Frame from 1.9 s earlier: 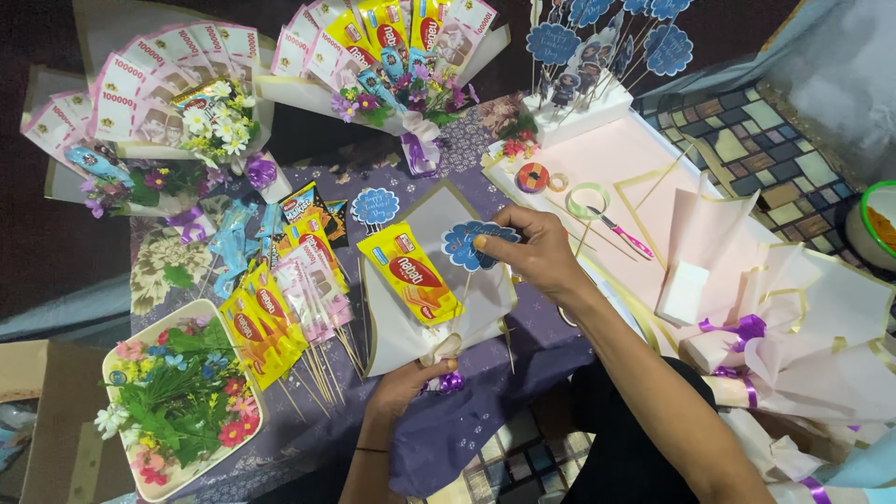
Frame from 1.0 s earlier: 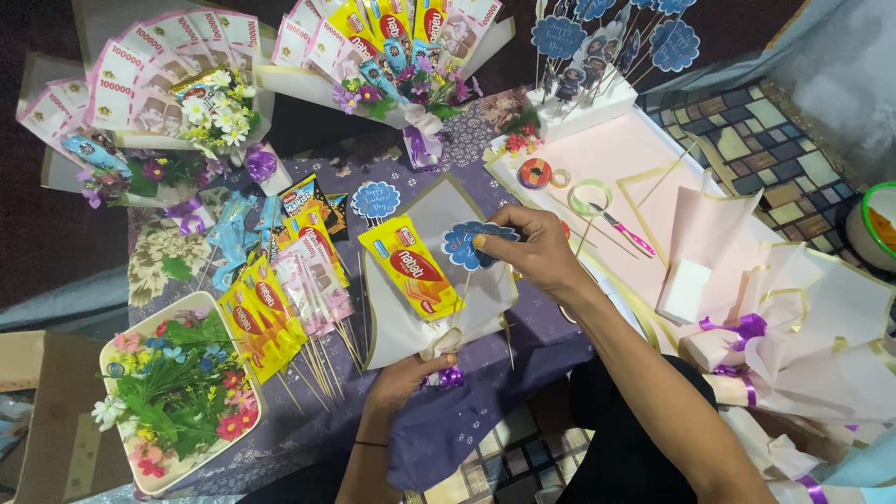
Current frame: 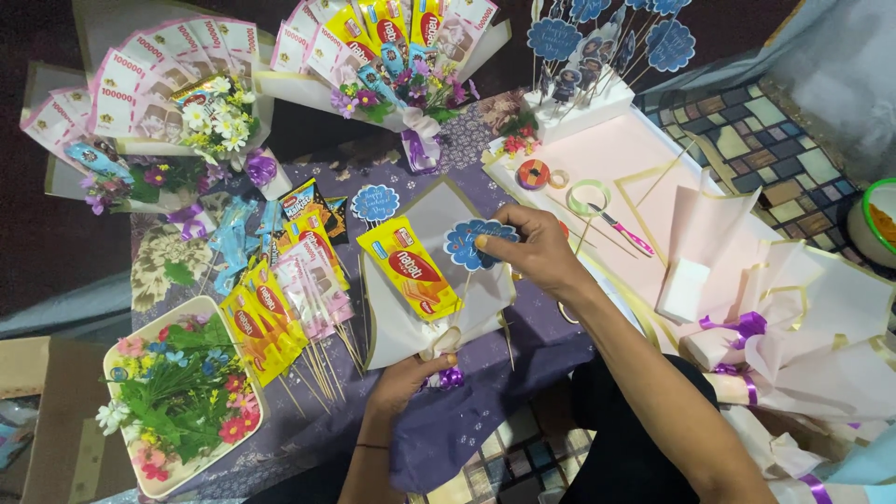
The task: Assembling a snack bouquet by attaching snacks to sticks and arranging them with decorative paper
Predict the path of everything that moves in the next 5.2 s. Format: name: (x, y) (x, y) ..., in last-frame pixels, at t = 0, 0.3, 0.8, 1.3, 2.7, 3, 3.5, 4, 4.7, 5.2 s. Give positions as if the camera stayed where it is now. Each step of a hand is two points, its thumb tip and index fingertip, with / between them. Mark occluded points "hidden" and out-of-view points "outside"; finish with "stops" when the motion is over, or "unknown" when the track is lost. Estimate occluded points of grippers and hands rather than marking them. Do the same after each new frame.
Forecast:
paper-wrapped bouquet with yellow wafer pack: (430, 286) (432, 284) (432, 284) (428, 281) (430, 283) (430, 282) (414, 275) (323, 253) (398, 258) (428, 267)
blue Happy Teachers' Day topper: (476, 245) (478, 244) (482, 243) (482, 243) (481, 245) (481, 246) (463, 232) (342, 179) (435, 205) (475, 227)
left hand: (449, 361)/(447, 352) (451, 362)/(441, 345) (449, 361)/(444, 343) (448, 357)/(445, 342) (450, 366)/(441, 338) (450, 360)/(441, 333) (439, 357)/(431, 343) (394, 314)/(380, 297) (432, 335)/(417, 310) (453, 353)/(435, 315)
right hand: (480, 244)/(483, 241) (477, 242)/(481, 237) (483, 241)/(496, 244) (482, 243)/(494, 241) (476, 247)/(490, 246) (476, 250)/(490, 247) (486, 240)/(483, 209) (515, 201)/(507, 191) (482, 224)/(477, 212) (479, 220)/(481, 211)

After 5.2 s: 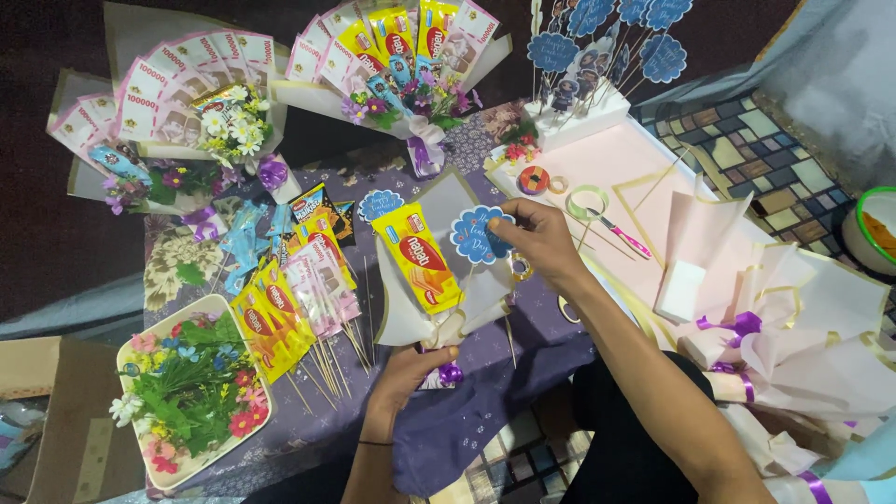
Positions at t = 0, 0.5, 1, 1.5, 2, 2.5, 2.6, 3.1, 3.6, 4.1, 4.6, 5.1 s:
paper-wrapped bouquet with yellow wafer pack: (437, 274) (437, 276) (356, 253) (243, 249) (268, 255) (314, 262) (313, 262) (314, 264) (309, 228) (320, 219) (332, 213) (363, 224)
blue Happy Teachers' Day topper: (483, 234) (482, 235) (391, 187) (237, 157) (266, 178) (323, 198) (321, 200) (318, 203) (310, 158) (327, 158) (348, 152) (393, 161)
cartoon teacher cutout on a stick: hidden hidden hidden hidden hidden hidden hidden hidden (393, 251) (387, 262) (446, 189) (548, 63)
left hand: (460, 358)/(442, 322) (462, 358)/(445, 325) (418, 322)/(406, 300) (323, 297)/(319, 287) (332, 307)/(323, 304) (372, 313)/(354, 301) (373, 313)/(357, 300) (366, 316)/(356, 301) (364, 273)/(352, 270) (376, 268)/(359, 267) (386, 258)/(373, 258) (409, 290)/(400, 283)
right hand: (487, 226)/(488, 219) (483, 230)/(483, 223) (498, 218)/(491, 212) (484, 232)/(477, 228) (469, 249)/(461, 245) (402, 285)/(406, 287) (397, 285)/(399, 286) (396, 280)/(406, 280) (442, 289)/(454, 285) (398, 262)/(401, 262) (405, 246)/(408, 237) (532, 65)/(538, 63)

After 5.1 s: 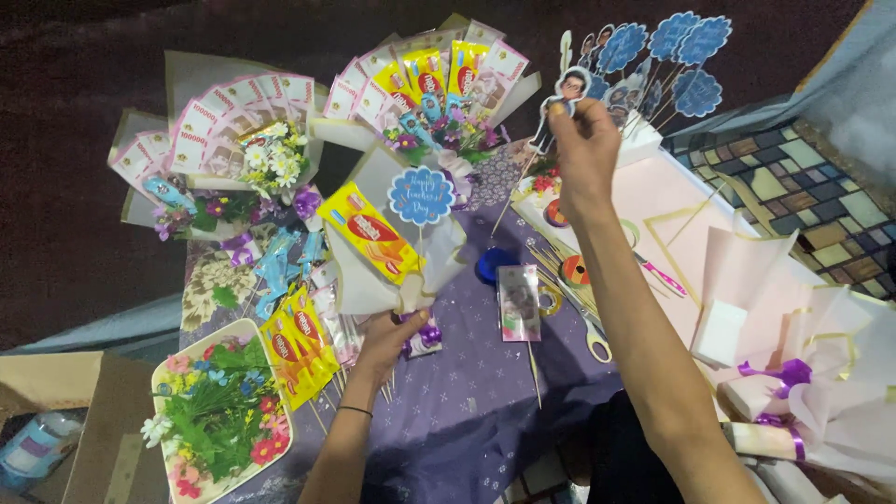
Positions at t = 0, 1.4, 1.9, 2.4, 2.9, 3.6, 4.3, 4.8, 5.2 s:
paper-wrapped bouquet with yellow wafer pack: (389, 252) (412, 268) stops
blue Happy Teachers' Day topper: (420, 195) (434, 217) stops
cartoon teacher cutout on a stick: (564, 106) (463, 214) (465, 206) (461, 217) (461, 214) (455, 216) (460, 213) (461, 210) (469, 211)
left hand: (430, 316)/(422, 310) (446, 338)/(434, 312) stops
right hand: (549, 108)/(554, 106) (459, 212)/(464, 212) (462, 203)/(470, 204) (453, 217)/(459, 215) (453, 220)/(459, 218) (449, 232)/(455, 227) (452, 226)/(460, 229) (452, 225)/(459, 228) (461, 223)/(468, 226)

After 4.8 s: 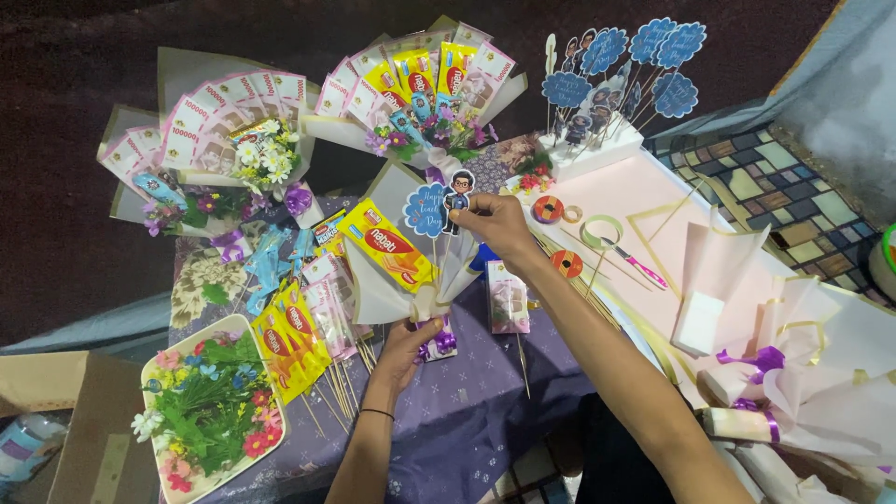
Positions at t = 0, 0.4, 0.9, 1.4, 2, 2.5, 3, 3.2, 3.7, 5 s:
cartoon teacher cutout on a stick: (458, 202) (465, 202) (464, 202) (462, 207) (460, 213) (459, 219) (459, 224) (458, 225) (460, 229) (466, 236)
right hand: (449, 215)/(456, 219) (457, 214)/(464, 217) (456, 214)/(464, 219) (453, 221)/(461, 224) (452, 229)/(462, 231) (453, 233)/(463, 235) (452, 236)/(460, 236) (452, 240)/(460, 240) (454, 244)/(460, 244) (457, 228)/(468, 231)

